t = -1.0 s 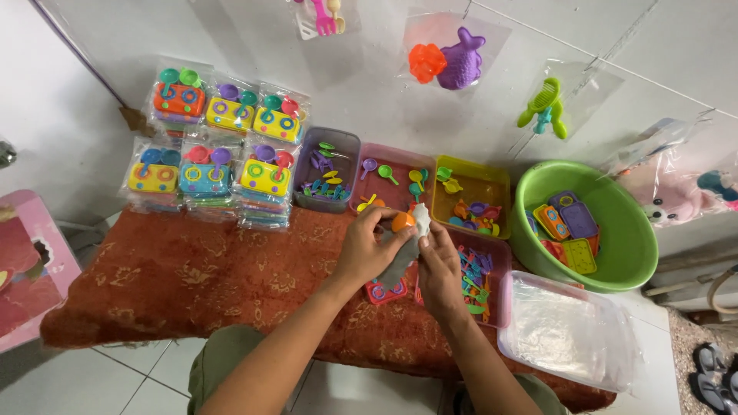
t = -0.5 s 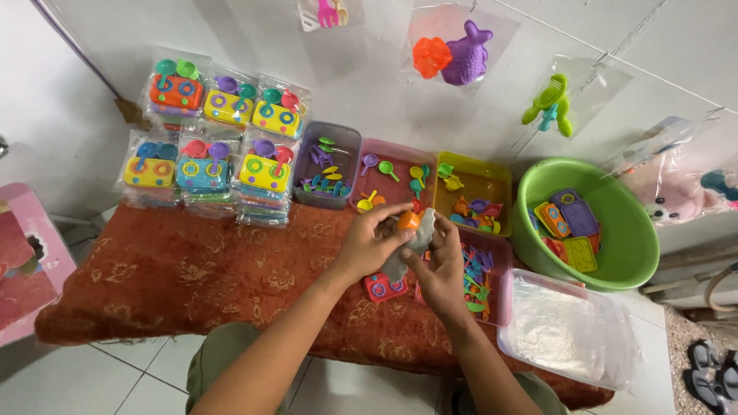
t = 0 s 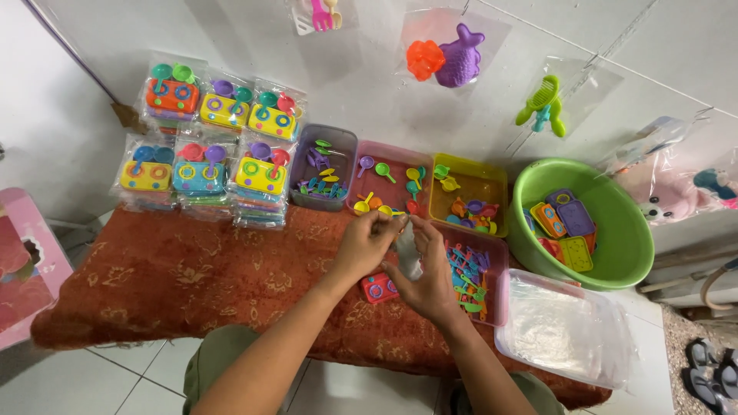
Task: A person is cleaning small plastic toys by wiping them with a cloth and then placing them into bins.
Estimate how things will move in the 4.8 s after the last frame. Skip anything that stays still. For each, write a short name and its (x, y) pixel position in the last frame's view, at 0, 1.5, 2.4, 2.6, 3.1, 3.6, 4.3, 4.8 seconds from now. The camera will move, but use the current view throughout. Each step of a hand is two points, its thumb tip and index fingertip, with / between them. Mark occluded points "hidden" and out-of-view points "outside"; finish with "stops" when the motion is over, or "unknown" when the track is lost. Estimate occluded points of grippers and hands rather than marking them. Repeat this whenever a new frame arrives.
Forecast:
small orange plastic toy pot: hidden (398, 228) (412, 230) (406, 228) (398, 241) (404, 229) (405, 245) (415, 239)
small greyish translucent plastic bag: (407, 249) (409, 230) (411, 254) (415, 246) (407, 265) (411, 254) (403, 272) (415, 282)
left hand: (404, 221)/(398, 227) (400, 222)/(404, 208) (413, 238)/(417, 214) (409, 232)/(413, 210) (402, 221)/(401, 229) (400, 218)/(402, 217) (408, 229)/(405, 245) (417, 243)/(418, 230)
right hand: (379, 264)/(413, 217) (420, 241)/(417, 222) (431, 238)/(429, 222) (438, 236)/(437, 223) (410, 240)/(419, 229) (432, 228)/(438, 227) (416, 244)/(417, 236) (412, 243)/(416, 241)

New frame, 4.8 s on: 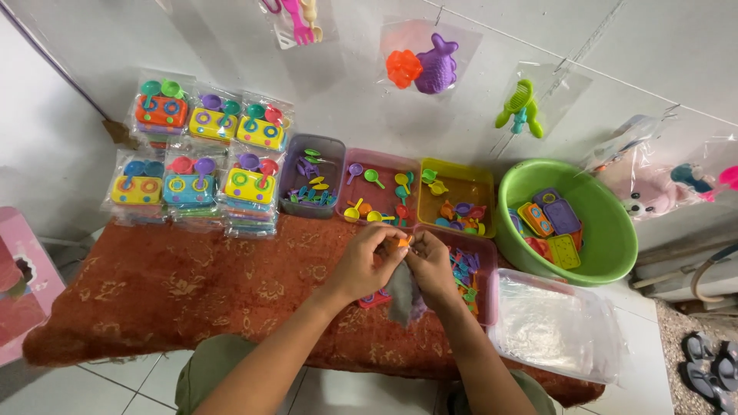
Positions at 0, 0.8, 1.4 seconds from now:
small orange plastic toy pot: (402, 243) (389, 258) (385, 238)
small greyish translucent plastic bag: (406, 286) (403, 269) (406, 246)
left hand: (405, 247)/(406, 234) (389, 237)/(385, 269) (384, 227)/(386, 236)
right hand: (402, 248)/(406, 246) (401, 257)/(396, 235) (416, 245)/(415, 242)

